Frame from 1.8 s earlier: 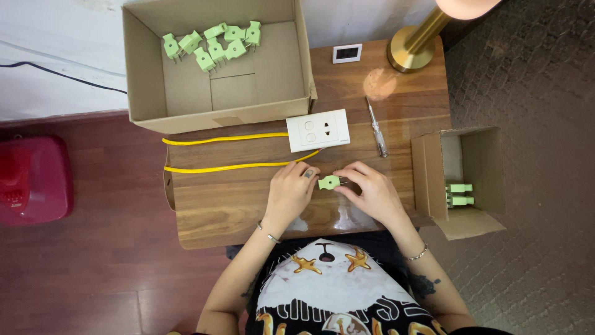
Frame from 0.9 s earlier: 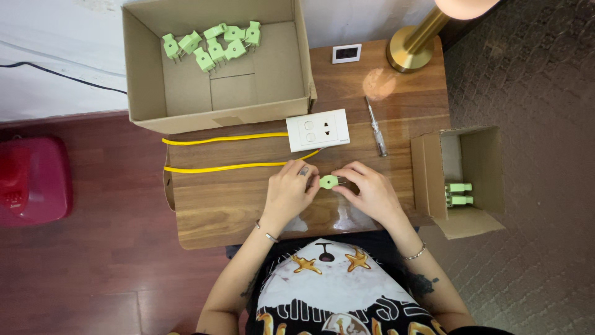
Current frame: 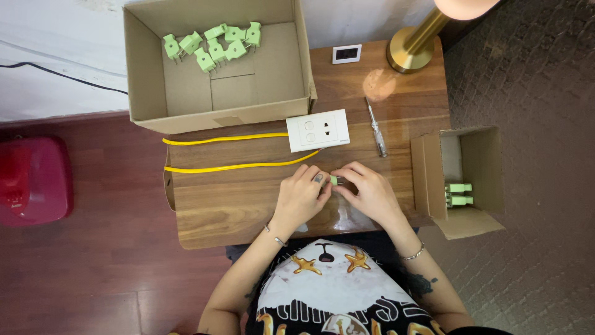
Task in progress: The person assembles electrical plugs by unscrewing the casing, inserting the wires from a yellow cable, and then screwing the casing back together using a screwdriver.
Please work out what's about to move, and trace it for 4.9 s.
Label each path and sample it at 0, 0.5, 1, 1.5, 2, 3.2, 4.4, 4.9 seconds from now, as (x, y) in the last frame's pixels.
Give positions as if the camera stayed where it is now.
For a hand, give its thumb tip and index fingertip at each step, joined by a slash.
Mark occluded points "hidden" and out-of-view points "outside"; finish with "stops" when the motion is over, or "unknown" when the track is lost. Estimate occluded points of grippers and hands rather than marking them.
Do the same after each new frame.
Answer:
light green two-pin plug: (332, 181) (330, 181) (329, 181) (330, 184) (322, 171) (324, 168) (326, 172) (328, 172)
left hand: (327, 185)/(326, 183) (327, 191)/(326, 183) (324, 192)/(326, 184) (316, 191)/(323, 185) (320, 182)/(320, 171) (324, 178)/(323, 170) (331, 182)/(331, 173) (331, 181)/(330, 172)
right hand: (336, 189)/(333, 176) (335, 188)/(333, 176) (335, 189)/(334, 175) (333, 196)/(333, 178) (346, 172)/(342, 165) (339, 171)/(340, 171) (331, 173)/(329, 174) (338, 169)/(337, 165)

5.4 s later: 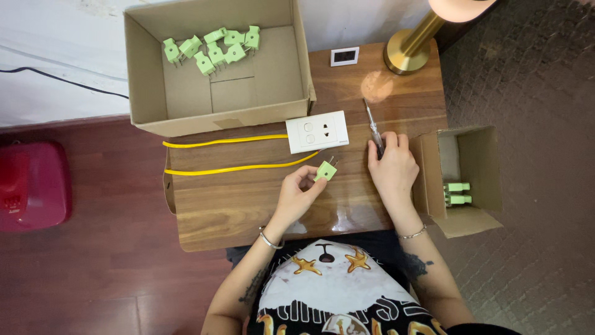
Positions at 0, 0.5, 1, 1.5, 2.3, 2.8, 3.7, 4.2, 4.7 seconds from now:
clear-handled screwdriver: (374, 128) (393, 150) (356, 184) (352, 184) (352, 181) stops
right hand: (371, 145)/(383, 141) (396, 155)/(400, 152) (361, 191)/(363, 185) (358, 192)/(361, 187) (354, 189)/(359, 178) (353, 184)/(356, 182) (355, 189)/(356, 183) (355, 183)/(356, 171) (360, 183)/(356, 166)

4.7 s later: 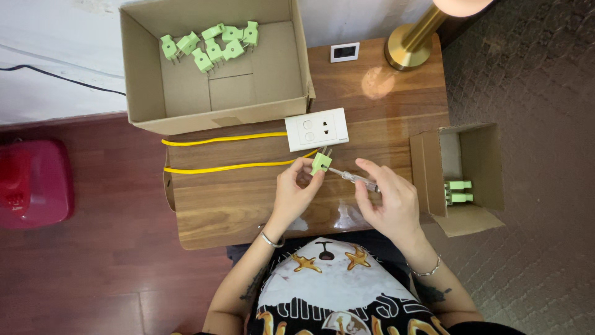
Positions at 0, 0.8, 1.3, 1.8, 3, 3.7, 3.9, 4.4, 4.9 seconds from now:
right hand: (360, 181)/(356, 164) (360, 188)/(359, 184) (357, 186)/(363, 183) (358, 181)/(358, 170) (356, 184)/(361, 180) (358, 188)/(358, 186) (357, 188)/(359, 185) (357, 189)/(358, 185) (349, 189)/(357, 188)

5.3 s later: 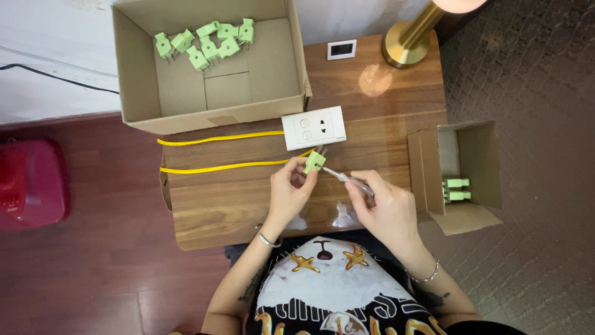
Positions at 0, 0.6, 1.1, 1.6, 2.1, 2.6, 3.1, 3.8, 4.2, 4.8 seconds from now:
light green two-pin plug: (314, 163) (316, 162) (314, 165) (315, 164) (316, 161) (315, 163) (341, 166) (500, 172) hidden hidden
clear-handled screwdriver: (347, 180) (347, 179) (345, 179) (346, 177) (361, 171) (373, 152) (368, 140) stops
left hand: (313, 173)/(313, 164) (314, 174)/(313, 165) (312, 174)/(312, 167) (314, 173)/(313, 165) (314, 172)/(312, 162) (315, 170)/(312, 164) (343, 175)/(339, 163) (486, 178)/(511, 167) (457, 183)/(458, 182) (454, 174)/(466, 175)
right hand: (349, 188)/(352, 181) (354, 189)/(354, 183) (348, 182)/(353, 181) (348, 179)/(356, 182) (364, 174)/(372, 171) (374, 158)/(383, 155) (370, 155)/(378, 148) (368, 152)/(378, 140) (369, 153)/(379, 141) (376, 156)/(380, 140)

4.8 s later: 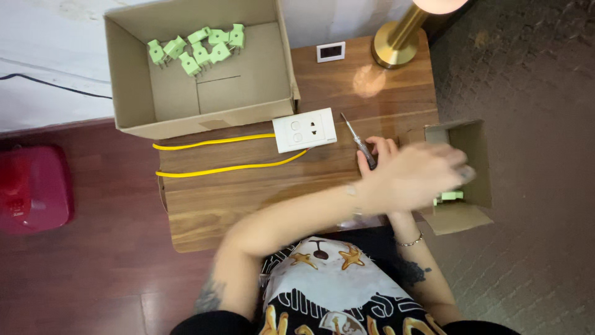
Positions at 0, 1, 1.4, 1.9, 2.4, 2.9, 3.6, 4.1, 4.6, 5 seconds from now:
clear-handled screwdriver: (358, 141) (357, 142) (357, 142) (360, 142) (361, 147) (364, 157) (342, 166) (334, 160) (332, 157) (325, 161)
light green two-pin plug: (219, 53) (224, 48) (279, 97) (305, 167) (316, 169) (316, 169) (315, 170) stops
left hand: (439, 173)/(450, 174) (223, 60)/(212, 40) (285, 110)/(273, 95) (307, 176)/(304, 166) (313, 177)/(310, 180) (320, 179)/(316, 168) stops
right hand: (365, 156)/(369, 140) (360, 154)/(365, 144) (361, 155)/(369, 150) (362, 152)/(370, 150) (363, 156)/(371, 154) (360, 160)/(367, 156) (334, 168)/(346, 162) (322, 162)/(334, 158) (320, 160)/(334, 156) (313, 163)/(327, 161)

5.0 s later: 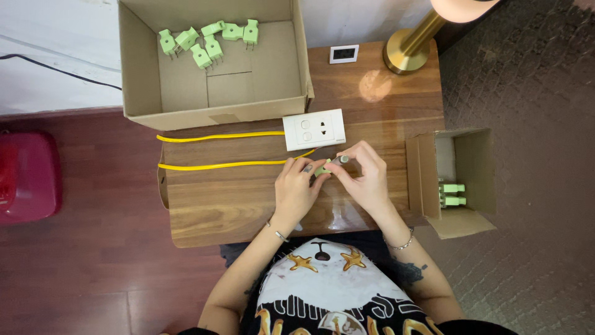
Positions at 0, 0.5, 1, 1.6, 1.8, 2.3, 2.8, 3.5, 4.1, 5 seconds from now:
clear-handled screwdriver: (338, 161) (330, 171) (333, 162) (331, 163) (331, 166) (326, 162) (329, 165) (328, 164) (330, 168) (330, 163)
right hand: (327, 162)/(340, 161) (321, 171)/(327, 168) (332, 164)/(322, 154) (331, 164)/(319, 160) (319, 177)/(323, 157) (331, 162)/(316, 157) (329, 167)/(321, 164) (327, 167)/(322, 161) (321, 179)/(324, 166) (330, 165)/(323, 160)

